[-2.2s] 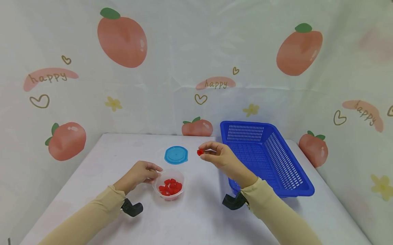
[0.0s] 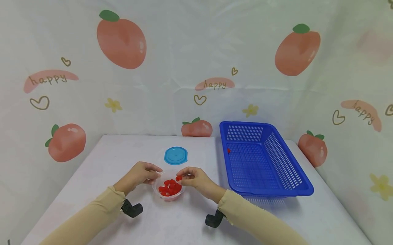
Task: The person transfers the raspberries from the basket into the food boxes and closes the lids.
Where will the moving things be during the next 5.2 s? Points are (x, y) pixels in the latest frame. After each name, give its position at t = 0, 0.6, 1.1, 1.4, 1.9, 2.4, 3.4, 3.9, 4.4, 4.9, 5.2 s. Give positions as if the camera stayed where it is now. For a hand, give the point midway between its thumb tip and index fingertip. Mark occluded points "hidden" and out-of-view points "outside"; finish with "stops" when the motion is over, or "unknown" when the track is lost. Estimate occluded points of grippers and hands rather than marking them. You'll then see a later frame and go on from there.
right hand: (175, 180) (176, 180) (179, 177) (192, 164) (220, 133) (230, 131) (231, 143) (229, 150) (227, 153) (227, 154) (230, 151)

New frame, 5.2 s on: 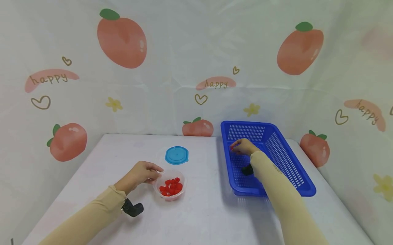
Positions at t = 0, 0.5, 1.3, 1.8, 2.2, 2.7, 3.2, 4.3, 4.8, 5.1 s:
red raspberry: (232, 148) (232, 143) (228, 130) (214, 137) (197, 156) (185, 171) (182, 177) hidden hidden hidden
right hand: (231, 151) (230, 143) (224, 131) (210, 139) (193, 157) (181, 173) (178, 180) stops

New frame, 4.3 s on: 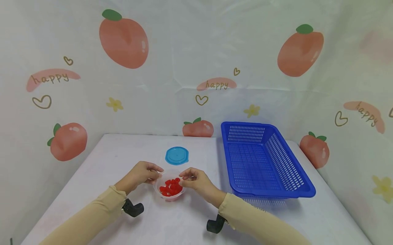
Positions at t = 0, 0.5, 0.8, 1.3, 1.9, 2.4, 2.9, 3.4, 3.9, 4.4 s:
left hand: (159, 175) (159, 175) (159, 175) (159, 174) (157, 164) (158, 150) (160, 149) stops
right hand: (177, 181) (178, 181) (178, 181) (179, 180) (182, 160) (184, 140) (185, 144) (188, 148) stops

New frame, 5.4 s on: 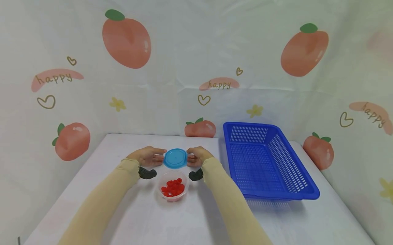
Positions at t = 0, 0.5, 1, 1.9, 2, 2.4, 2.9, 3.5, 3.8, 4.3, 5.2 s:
round translucent blue lid: (176, 159) (175, 157) (174, 152) (174, 152) (174, 152) (174, 152) (173, 151) (173, 154) (173, 155) (173, 161) (173, 177)
left hand: (162, 152) (162, 153) (161, 153) (160, 151) (160, 151) (160, 151) (158, 152) (159, 157) (158, 157) (158, 159) (159, 174)
right hand: (186, 153) (186, 151) (183, 150) (182, 149) (183, 149) (184, 149) (184, 150) (185, 153) (184, 156) (184, 159) (184, 177)

